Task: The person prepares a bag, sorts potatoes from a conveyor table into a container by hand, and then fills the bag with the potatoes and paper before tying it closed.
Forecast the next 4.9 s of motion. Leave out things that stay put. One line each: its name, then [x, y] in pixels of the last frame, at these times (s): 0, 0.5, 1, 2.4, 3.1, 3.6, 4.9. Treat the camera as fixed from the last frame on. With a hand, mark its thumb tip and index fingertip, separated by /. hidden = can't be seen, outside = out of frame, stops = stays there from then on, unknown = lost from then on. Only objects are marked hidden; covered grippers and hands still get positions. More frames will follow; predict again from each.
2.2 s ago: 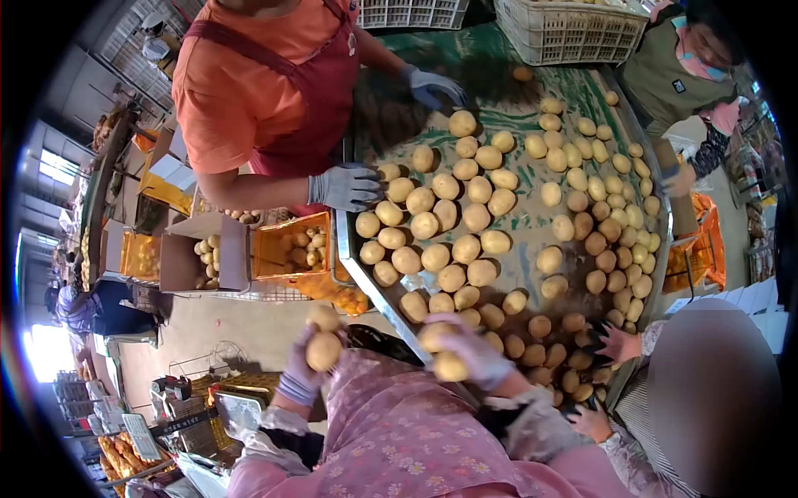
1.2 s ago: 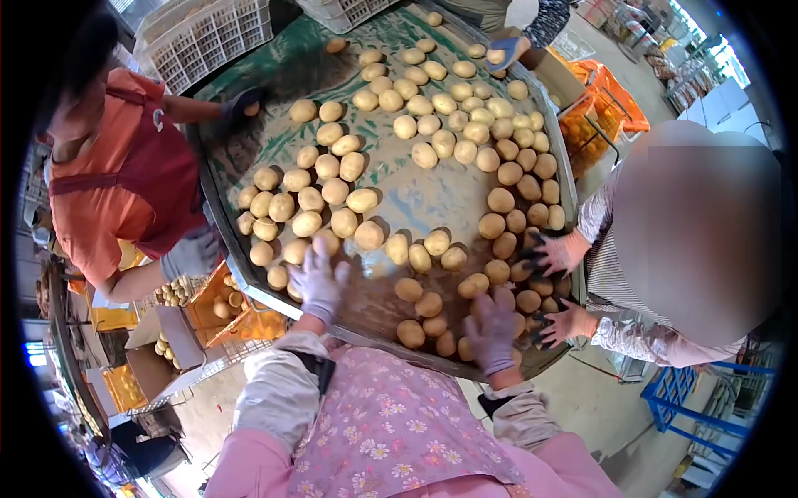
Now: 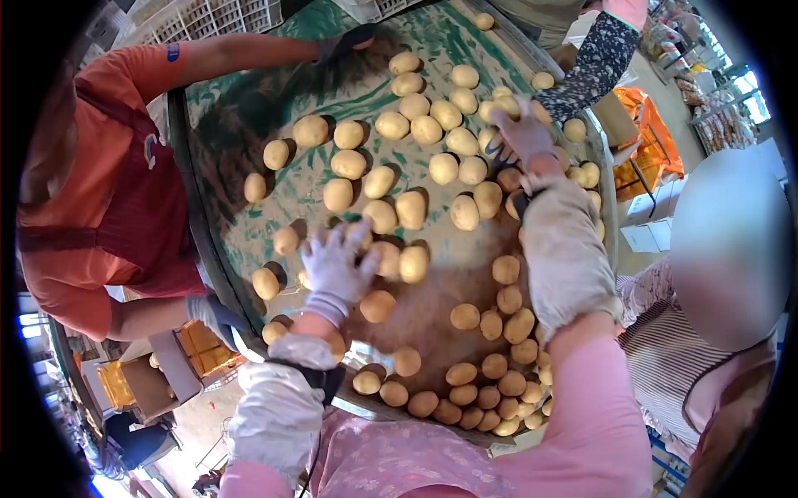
left hand: [377, 255]/[367, 222] [441, 421]/[458, 407] [386, 405]/[396, 391] [372, 356]/[377, 349] [247, 410]/[228, 392] [291, 289]/[274, 265] [230, 263]/[193, 247]
right hand: [489, 131]/[506, 106] [509, 328]/[525, 302] [460, 412]/[460, 391] [393, 384]/[404, 358] [327, 206]/[337, 190] [440, 361]/[439, 357] [371, 76]/[380, 63]

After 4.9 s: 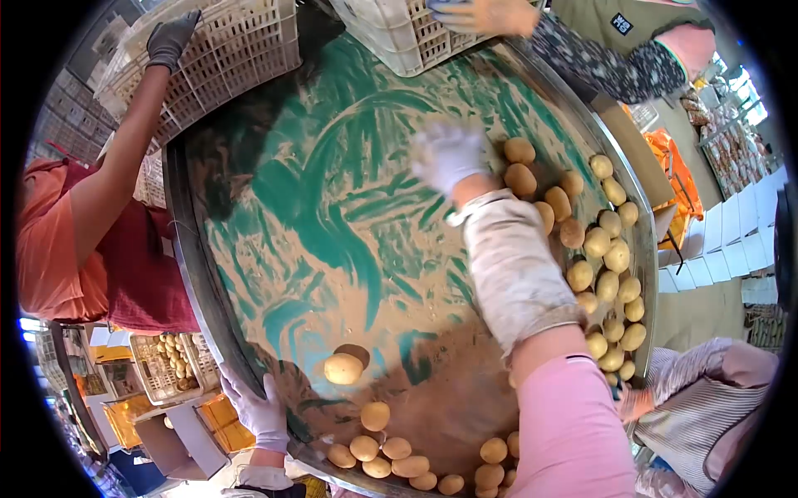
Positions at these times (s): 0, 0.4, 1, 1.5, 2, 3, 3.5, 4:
left hand: [264, 378]/[217, 363] [264, 379]/[223, 364] [470, 467]/[478, 447] [346, 493]/[335, 478] [446, 481]/[430, 454] [420, 482]/[420, 466] [414, 451]/[411, 445] [376, 382]/[367, 360]
right hand: [423, 156]/[432, 136] [561, 321]/[573, 292] [565, 364]/[571, 345] [479, 288]/[485, 249] [542, 440]/[554, 420] [498, 398]/[500, 368] [408, 363]/[405, 336] [434, 418]/[439, 396]

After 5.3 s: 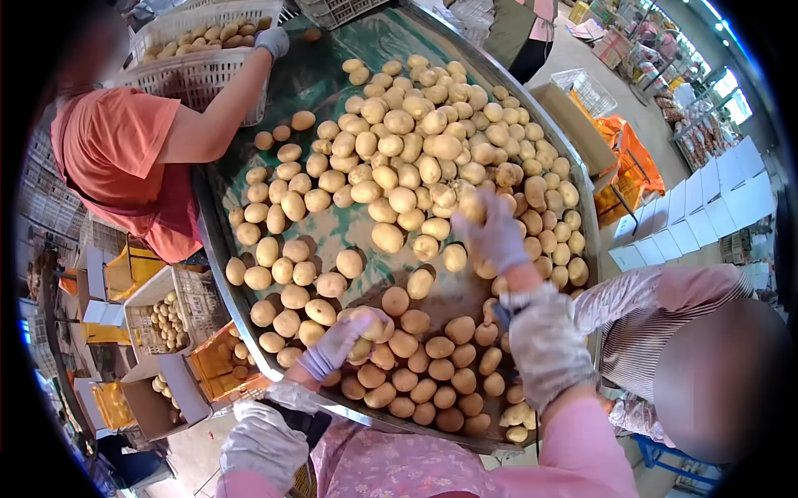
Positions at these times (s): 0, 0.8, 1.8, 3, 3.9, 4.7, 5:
handful of yellow potatoes: [369, 331] [415, 259] hidden hidden hidden hidden hidden
handful of yellow potatoes: hidden [441, 228] [222, 393] hidden hidden hidden hidden
three yellow potatoes: hidden hidden hidden [412, 419] [325, 441] hidden hidden
left hand: [377, 326]/[383, 318] [422, 274]/[402, 228] [190, 418]/[199, 410] [373, 396]/[410, 402] [284, 428]/[320, 426] [302, 316]/[285, 294] [412, 327]/[400, 302]
right hand: [452, 225]/[474, 201] [427, 235]/[441, 212] [227, 407]/[219, 382] [465, 397]/[469, 381] [383, 367]/[381, 346] [478, 341]/[481, 328] [356, 147]/[364, 116]

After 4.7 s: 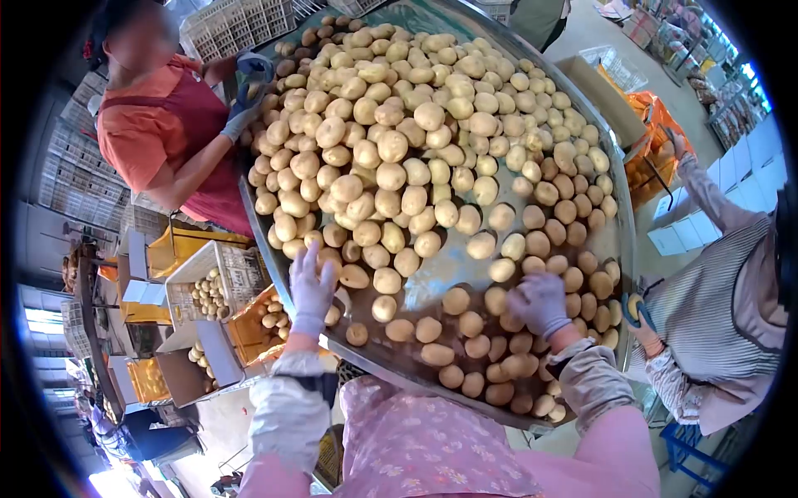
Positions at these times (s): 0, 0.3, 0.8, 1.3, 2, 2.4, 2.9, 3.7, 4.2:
pair of yellow potatoes: hidden hidden hidden hidden [376, 367] [374, 370] [368, 375] [305, 399] hidden
left hand: [337, 269]/[322, 249] [443, 281]/[432, 257] [350, 166]/[343, 144] [372, 230]/[360, 211] [345, 343]/[387, 346] [346, 347]/[383, 350] [332, 356]/[371, 356] [270, 390]/[296, 385] [297, 360]/[285, 347]
right hand: [509, 297]/[512, 284] [385, 107]/[391, 81] [454, 240]/[453, 215] [492, 324]/[506, 300] [461, 199]/[466, 176] [481, 222]/[482, 222] [441, 250]/[435, 239] [341, 403]/[336, 395] [401, 357]/[391, 340]

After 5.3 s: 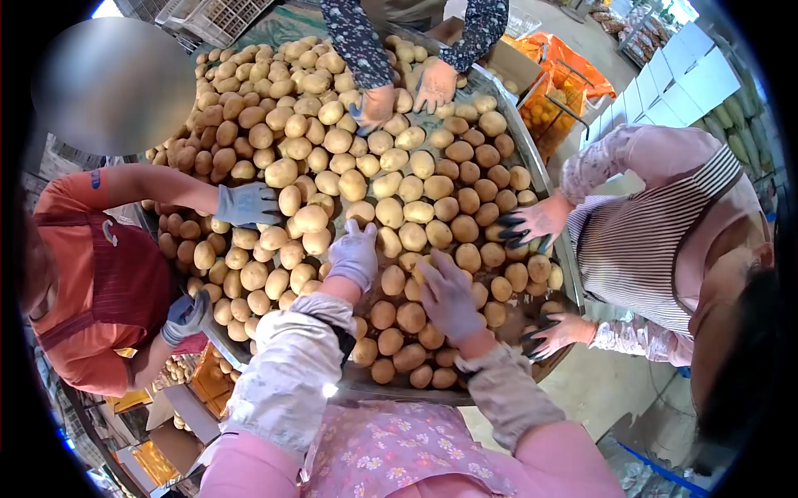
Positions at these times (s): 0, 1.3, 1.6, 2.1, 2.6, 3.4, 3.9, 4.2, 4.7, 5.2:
handful of yellow potatoes: hidden [293, 390] [296, 359] [294, 400] [253, 432] hidden hidden hidden hidden hidden
left hand: [371, 247]/[366, 233] [268, 376]/[291, 363] [274, 348]/[300, 328] [262, 390]/[293, 376] [227, 426]/[244, 415] [307, 386]/[291, 363] [289, 393]/[289, 374] [261, 406]/[262, 393] [220, 390]/[224, 386] [371, 347]/[348, 323]
right hand: [426, 287]/[423, 265] [355, 167]/[368, 151] [327, 264]/[333, 253] [325, 230]/[321, 209] [267, 368]/[271, 359] [470, 342]/[472, 325] [407, 295]/[408, 283] [293, 412]/[287, 386] [342, 364]/[345, 343] [479, 388]/[474, 367]

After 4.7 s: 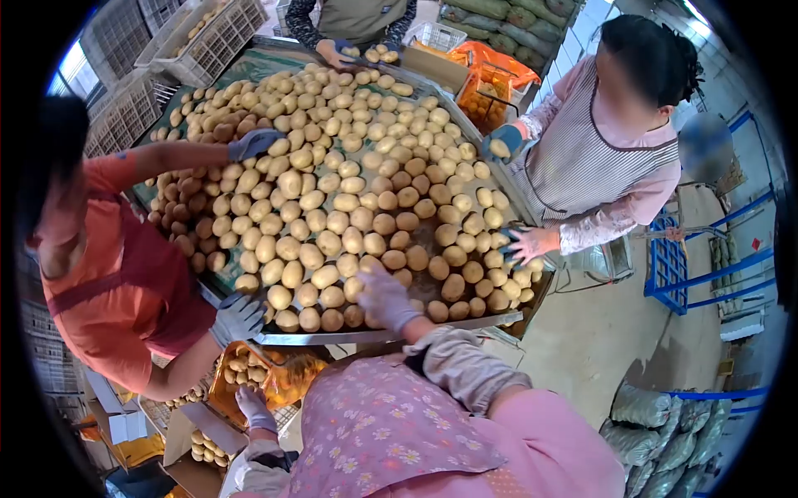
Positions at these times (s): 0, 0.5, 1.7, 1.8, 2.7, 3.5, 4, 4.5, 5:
green woven sack of potatoes on metal stand: hidden [537, 277] [516, 295] [515, 297] [564, 402] [571, 435] stops
left hand: [242, 381]/[246, 378] [381, 291]/[358, 274] [504, 329]/[489, 336] [506, 335]/[497, 339] [561, 431]/[566, 430] [603, 418]/[603, 413] [601, 455]/[593, 453] [592, 446]/[587, 448] [602, 440]/[597, 445]
right hand: [362, 297]/[361, 282] [481, 307]/[470, 290] [533, 261]/[538, 256] [533, 263]/[537, 257] [593, 375]/[590, 365] [591, 441]/[587, 442] [593, 431]/[585, 431] [592, 434]/[579, 431] [589, 424]/[586, 420]

